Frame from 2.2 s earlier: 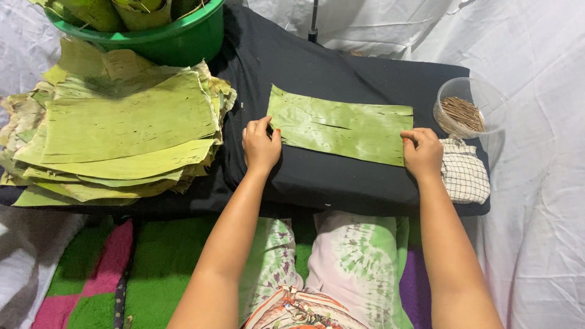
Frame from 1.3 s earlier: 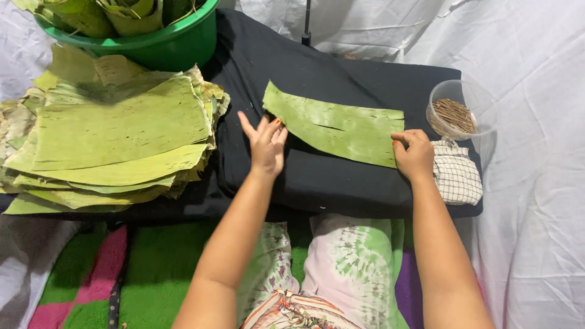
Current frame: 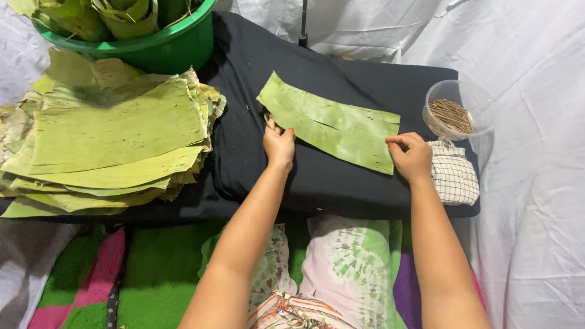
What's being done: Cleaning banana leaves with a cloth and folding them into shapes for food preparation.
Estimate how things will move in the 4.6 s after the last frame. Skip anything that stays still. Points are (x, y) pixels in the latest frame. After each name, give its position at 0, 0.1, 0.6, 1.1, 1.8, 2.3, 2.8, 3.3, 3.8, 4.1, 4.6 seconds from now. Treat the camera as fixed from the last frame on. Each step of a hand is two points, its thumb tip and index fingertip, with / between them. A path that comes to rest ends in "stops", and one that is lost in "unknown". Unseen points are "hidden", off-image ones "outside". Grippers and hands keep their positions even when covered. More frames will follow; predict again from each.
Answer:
green banana leaf: (331, 125) (331, 125) (335, 141) (329, 153) (335, 153) (330, 154) (344, 133) (326, 129) (336, 122) (340, 122) (364, 134)
left hand: (290, 131)/(268, 115) (292, 127)/(276, 109) (294, 124)/(300, 95) (309, 126)/(332, 105) (317, 143)/(332, 117) (293, 216)/(308, 193) (297, 166)/(303, 157) (295, 120)/(296, 111) (321, 130)/(318, 113) (336, 156)/(333, 115) (349, 169)/(344, 120)
right hand: (391, 146)/(387, 139) (391, 149)/(386, 142) (395, 146)/(396, 129) (412, 128)/(397, 119) (408, 119)/(364, 122) (365, 133)/(365, 121) (360, 140)/(363, 124) (356, 145)/(357, 129) (357, 142)/(361, 136) (357, 140)/(362, 135) (375, 148)/(381, 147)

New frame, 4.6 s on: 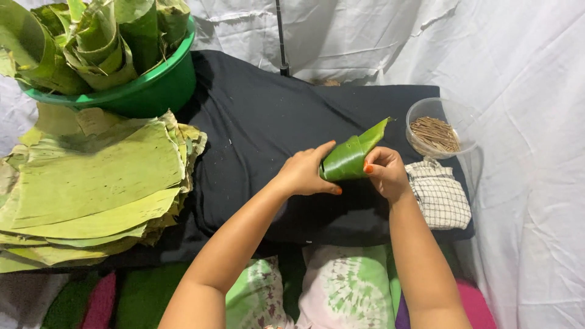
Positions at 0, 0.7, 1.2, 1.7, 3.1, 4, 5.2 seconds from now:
green banana leaf: (350, 156) (335, 172) (337, 182) (333, 156) (341, 151) (357, 160) (376, 148)
left hand: (338, 192)/(329, 143) (324, 184)/(337, 176) (317, 207)/(344, 193) (325, 189)/(339, 171) (332, 151)/(331, 120) (354, 153)/(352, 151) (372, 142)/(369, 143)
right hand: (362, 169)/(369, 167) (342, 171)/(355, 168) (349, 184)/(368, 184) (353, 172)/(362, 129) (343, 164)/(357, 164) (389, 141)/(391, 134) (427, 147)/(427, 146)

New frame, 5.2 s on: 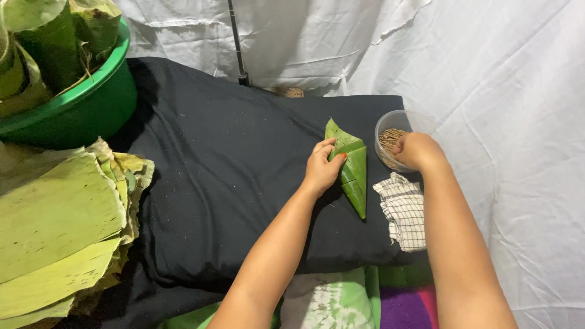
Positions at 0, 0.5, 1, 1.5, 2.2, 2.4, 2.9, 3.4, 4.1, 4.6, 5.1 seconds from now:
green banana leaf: (350, 164) (350, 164) (329, 146) (327, 146) (326, 140) (325, 140) (329, 145) (329, 144) (330, 147) (334, 154) (336, 157)
left hand: (345, 158)/(342, 158) (344, 156)/(342, 158) (328, 146)/(325, 149) (325, 146)/(324, 146) (328, 148)/(327, 147) (327, 147)/(327, 148) (329, 148)/(330, 149) (329, 150)/(332, 148) (328, 149)/(329, 146) (330, 151)/(332, 150) (333, 154)/(334, 149)
right hand: (399, 158)/(398, 157) (406, 149)/(402, 151) (347, 151)/(338, 146) (343, 153)/(336, 150) (342, 155)/(337, 154) (342, 156)/(337, 154) (351, 147)/(343, 145) (349, 148)/(342, 148) (347, 148)/(339, 149) (345, 149)/(341, 147) (346, 147)/(346, 147)

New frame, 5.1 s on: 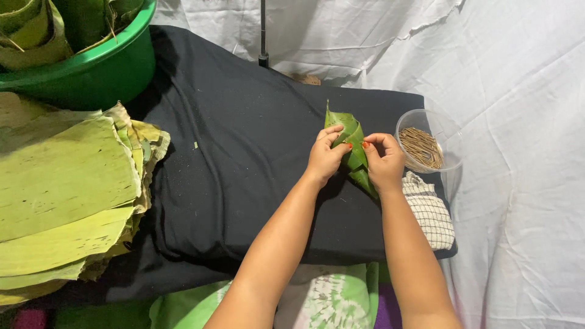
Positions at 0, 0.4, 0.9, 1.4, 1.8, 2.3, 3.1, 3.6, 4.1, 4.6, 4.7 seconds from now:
green banana leaf: (353, 151) (353, 151) (354, 153) (353, 156) (350, 158) (349, 158) (356, 130) (382, 118) (389, 117) (299, 78) (267, 62)
left hand: (350, 148)/(351, 143) (351, 149)/(353, 142) (351, 149)/(353, 145) (351, 148)/(353, 144) (347, 146)/(350, 146) (347, 147)/(348, 148) (353, 140)/(320, 114) (355, 136)/(355, 130) (345, 135)/(358, 141) (236, 100)/(242, 106) (203, 86)/(207, 84)
right hand: (364, 142)/(364, 143) (366, 144)/(363, 144) (362, 145)/(361, 146) (360, 145)/(359, 147) (358, 147)/(367, 142) (356, 148)/(365, 146) (350, 151)/(384, 115) (358, 148)/(420, 120) (394, 146)/(403, 114) (314, 97)/(326, 74) (281, 89)/(298, 63)

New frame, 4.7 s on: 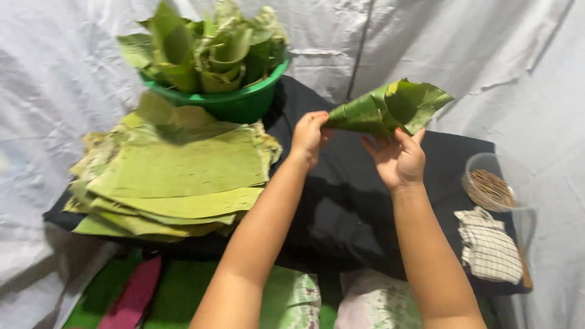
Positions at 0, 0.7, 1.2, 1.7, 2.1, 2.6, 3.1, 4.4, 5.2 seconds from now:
green banana leaf: (388, 109) (245, 3) (222, 21) (213, 46) stops
yellow-green banana leaf: (187, 164) (187, 164) (187, 164) (187, 164) (187, 164) (245, 147) (266, 146) (388, 205) (390, 202)
white checkered cloth: (490, 247) (490, 247) (490, 247) (490, 247) (490, 247) (490, 247) (490, 247) (482, 259) (372, 195)
left hand: (327, 115)/(327, 115) (222, 45)/(222, 22) (229, 52)/outside (183, 87)/(178, 66) (170, 157)/(158, 148) (174, 166)/(151, 164) (195, 163)/(197, 161) (335, 200)/(339, 194) (336, 200)/(339, 197)
right hand: (395, 131)/(417, 114) (259, 39)/(292, 11) (261, 25)/outside (264, 73)/(263, 47) (272, 159)/(266, 149) (297, 173)/(295, 165) (329, 178)/(326, 169) (463, 265)/(479, 256) (362, 209)/(367, 192)

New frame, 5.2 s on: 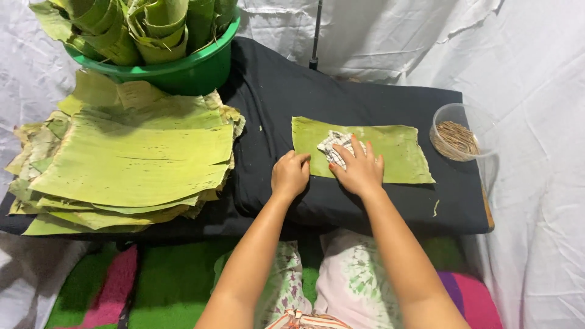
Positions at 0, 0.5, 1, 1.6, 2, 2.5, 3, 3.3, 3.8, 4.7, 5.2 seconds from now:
white checkered cloth: (337, 149) (400, 148) (331, 139) (389, 127) (347, 147) (394, 146) (370, 155) (411, 161) (334, 149) (349, 151) (295, 141)
left hand: (305, 163)/(308, 159) (305, 162)/(309, 155) (305, 164)/(309, 159) (306, 164)/(308, 158) (306, 164)/(309, 158) (305, 163)/(307, 158) (304, 163)/(308, 157) (304, 163)/(307, 157) (308, 166)/(311, 161) (379, 183)/(374, 159) (317, 163)/(310, 151)
right hand: (333, 165)/(334, 147) (396, 163)/(401, 151) (326, 154)/(330, 140) (382, 140)/(388, 129) (343, 165)/(349, 148) (388, 164)/(395, 150) (362, 169)/(370, 155) (404, 177)/(411, 164) (327, 163)/(338, 147) (418, 176)/(420, 165) (419, 177)/(418, 169)

